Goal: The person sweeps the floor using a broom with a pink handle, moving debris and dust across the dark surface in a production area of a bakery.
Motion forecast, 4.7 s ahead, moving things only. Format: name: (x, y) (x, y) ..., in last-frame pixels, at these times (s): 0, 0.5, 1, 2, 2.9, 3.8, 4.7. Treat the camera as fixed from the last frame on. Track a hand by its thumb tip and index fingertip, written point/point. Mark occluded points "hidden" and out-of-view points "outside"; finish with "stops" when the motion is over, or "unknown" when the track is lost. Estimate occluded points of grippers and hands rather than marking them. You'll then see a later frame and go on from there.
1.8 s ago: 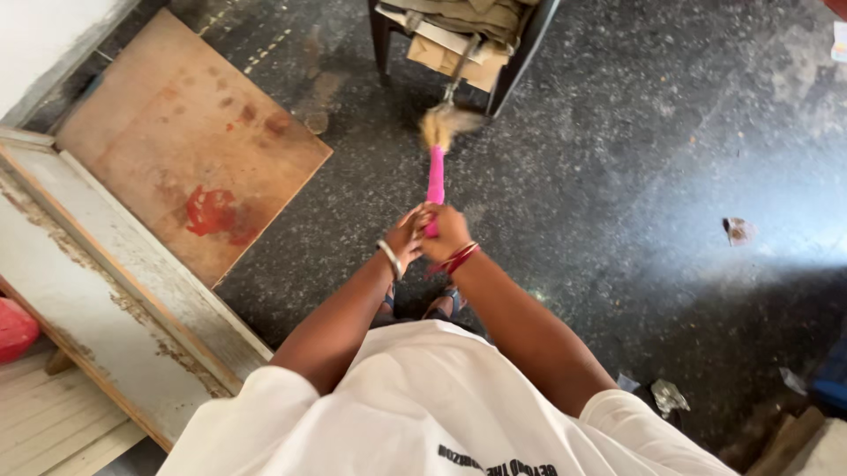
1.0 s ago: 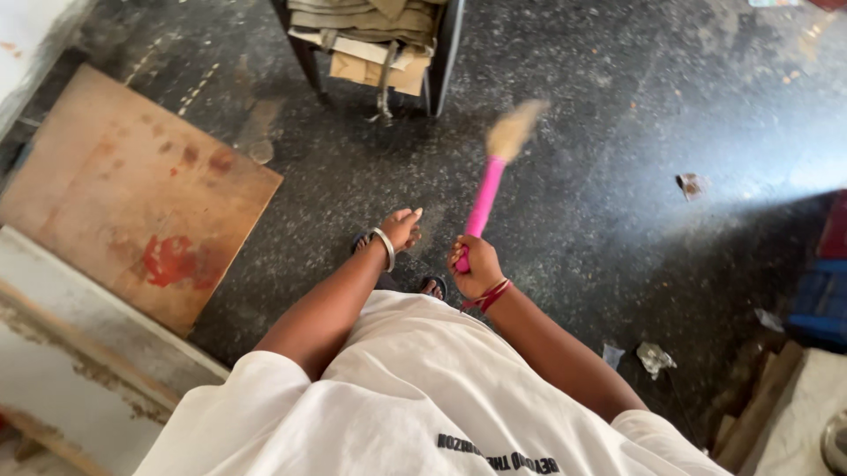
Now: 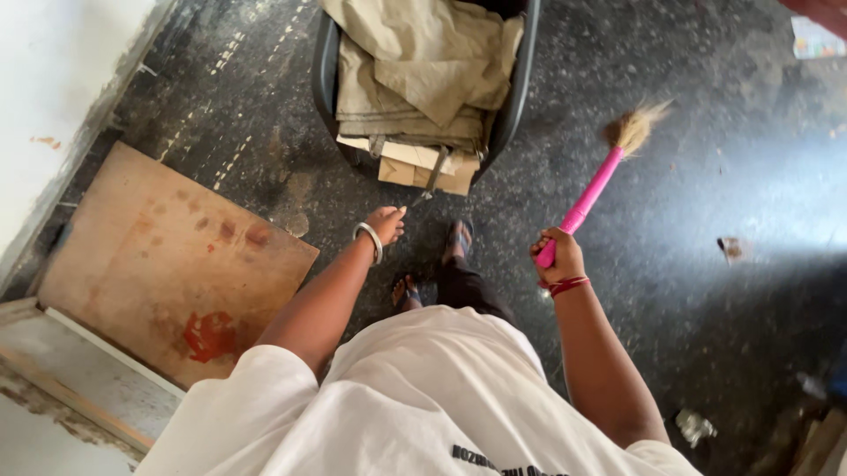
grass broom with pink handle: (596, 185) (612, 24) outside outside (403, 33) (491, 66) (395, 140)
dark plastic chair loaded with khaki cloth and cardboard: (426, 73) (426, 73) (451, 27) (218, 52) (174, 52) stops
left hand: (404, 206)/(403, 209) (366, 92)/(353, 103) (332, 50)/(308, 45) (185, 119)/(176, 136) (407, 119)/(385, 117) (449, 135)/(427, 129) (379, 198)/(362, 191)
right hand: (546, 229)/(549, 231) (547, 83)/(548, 85) (528, 38)/(522, 43) outside (434, 87)/(435, 87) (511, 116)/(511, 125) (439, 195)/(437, 193)

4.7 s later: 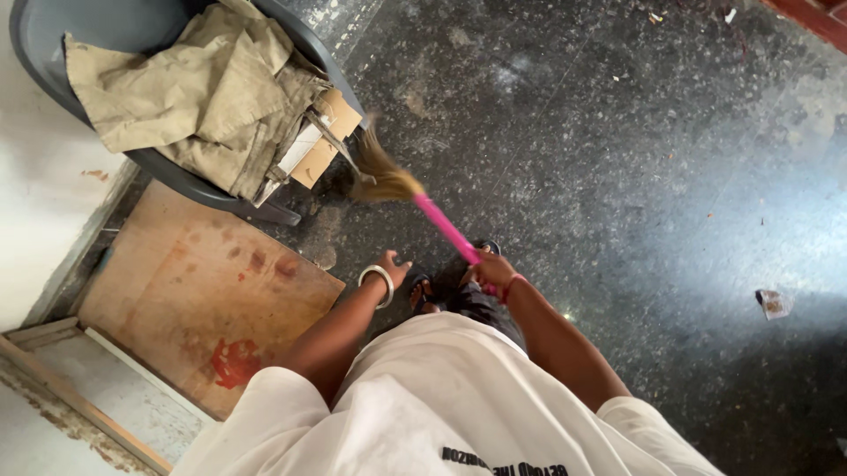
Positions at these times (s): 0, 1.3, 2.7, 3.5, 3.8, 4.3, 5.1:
grass broom with pink handle: (427, 206) (616, 295) (607, 181) (569, 137) (659, 19) (531, 52) outside
left hand: (409, 265)/(393, 254) (481, 326)/(465, 309) (546, 265)/(533, 268) (554, 204)/(552, 209) (597, 150)/(587, 136) (591, 122)/(587, 133) (529, 36)/(528, 53)
right hand: (470, 265)/(467, 260) (609, 359)/(609, 361) (564, 277)/(570, 260) (592, 195)/(571, 204) (626, 111)/(597, 131) (585, 114)/(587, 124) (563, 12)/(571, 7)

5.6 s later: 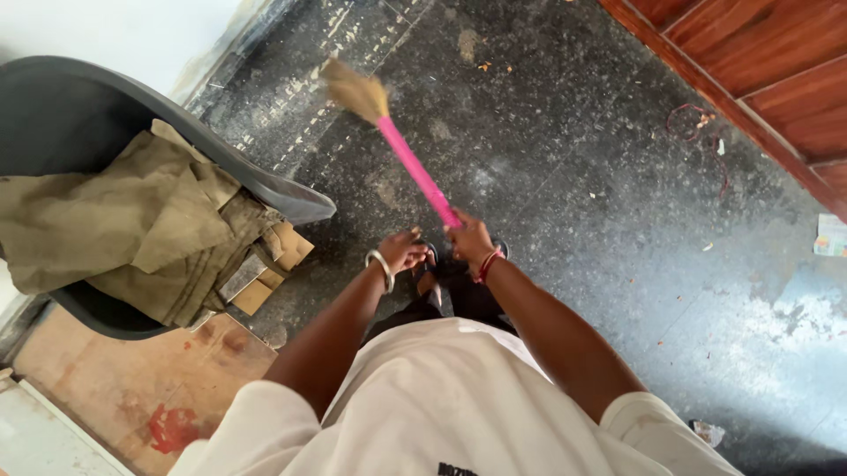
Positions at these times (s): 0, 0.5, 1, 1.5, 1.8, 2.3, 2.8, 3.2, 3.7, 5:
grass broom with pink handle: (397, 141) (535, 107) (379, 102) (353, 63) outside outside outside outside outside (618, 60)
left hand: (418, 227)/(421, 239) (409, 238)/(412, 244) (442, 143)/(441, 148) (425, 87)/(423, 92) (486, 75)/(477, 77) outside outside/(472, 6) outside/(461, 8) (500, 13)/(494, 28) outside
right hand: (445, 229)/(449, 208) (496, 169)/(495, 172) (482, 172)/(473, 154) (542, 114)/(535, 123) (518, 42)/(507, 60) outside outside/(529, 4) outside outside (587, 109)/(583, 115)

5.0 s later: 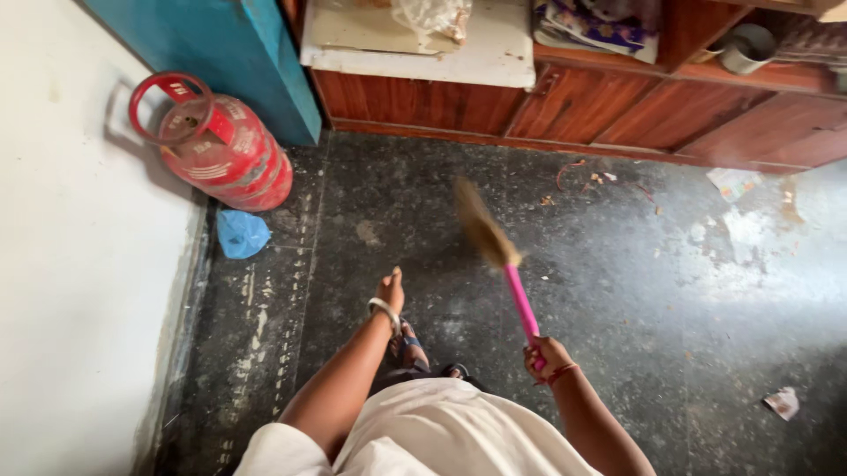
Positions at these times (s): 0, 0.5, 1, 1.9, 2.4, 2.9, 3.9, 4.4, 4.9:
grass broom with pink handle: (513, 278) (537, 254) (506, 282) (533, 172) (523, 143) (550, 212) (598, 165) (670, 145) (643, 133)
left hand: (396, 263)/(398, 274) (456, 338)/(444, 357) (442, 371)/(433, 371) (461, 345)/(451, 344) (422, 292)/(417, 300) (469, 295)/(461, 301) (512, 285)/(511, 294) (450, 230)/(450, 240) (488, 245)/(485, 255)
right hand: (520, 331)/(521, 339) (562, 429)/(555, 413) (513, 377)/(514, 380) (547, 275)/(543, 256) (486, 247)/(490, 242) (516, 317)/(513, 308) (576, 269)/(573, 260) (562, 267)/(567, 261) (578, 264)/(575, 246)

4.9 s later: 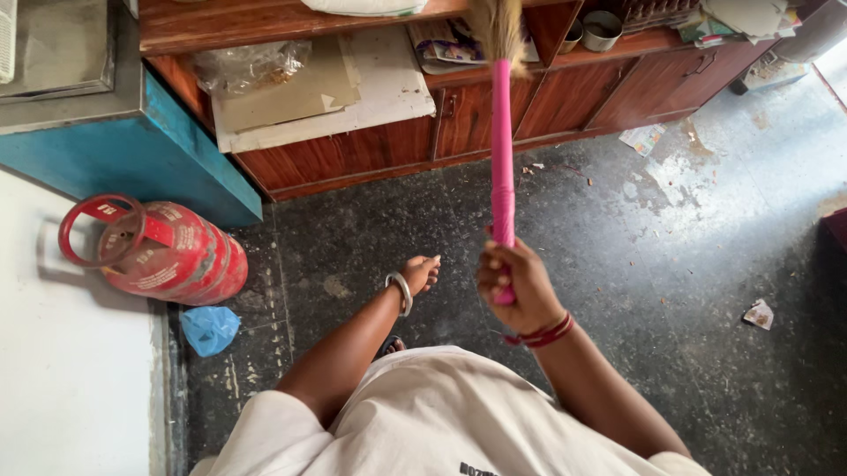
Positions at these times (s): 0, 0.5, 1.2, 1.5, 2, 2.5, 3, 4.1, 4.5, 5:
grass broom with pink handle: (502, 126) (524, 188) (377, 291) (267, 235) (295, 217) (495, 230) (305, 302) (339, 287) (502, 259) (481, 339)
left hand: (435, 258)/(436, 268) (460, 319)/(459, 329) (393, 303)/(423, 312) (341, 296)/(367, 303) (314, 300)/(325, 310) (379, 294)/(385, 305) (354, 351)/(360, 361) (394, 325)/(394, 334) (403, 369)/(403, 380) (476, 362)/(474, 370)
right hand: (491, 247)/(487, 233) (551, 335)/(541, 313) (513, 442)/(484, 407) (395, 350)/(376, 334) (395, 356)/(374, 331) (471, 333)/(468, 321) (374, 368)/(376, 373) (402, 355)/(400, 333) (508, 316)/(509, 316) (545, 420)/(545, 399)

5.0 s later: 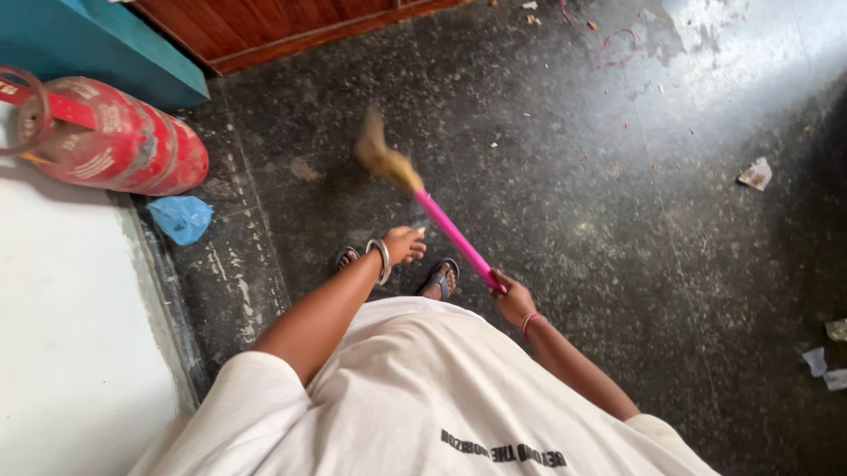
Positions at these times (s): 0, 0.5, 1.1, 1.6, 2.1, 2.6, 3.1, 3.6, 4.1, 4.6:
grass broom with pink handle: (429, 205) (570, 170) (293, 112) (418, 22) (479, 5) outside outside (541, 45) outside (579, 96)
left hand: (424, 229)/(424, 237) (420, 229)/(418, 238) (368, 178)/(372, 192) (308, 129)/(313, 143) (376, 97)/(377, 113) (514, 4)/(515, 22) (460, 5)/(463, 21) (519, 13)/(513, 29) (529, 16)/(523, 31) (534, 29)/(528, 42)
right hand: (492, 279)/(493, 260) (558, 235)/(564, 233) (373, 184)/(370, 163) (430, 86)/(428, 91) (496, 118)/(505, 106) (553, 48)/(551, 46) (595, 69)/(604, 67) (578, 114)/(584, 111) (648, 72)/(659, 74) (604, 173)/(620, 170)

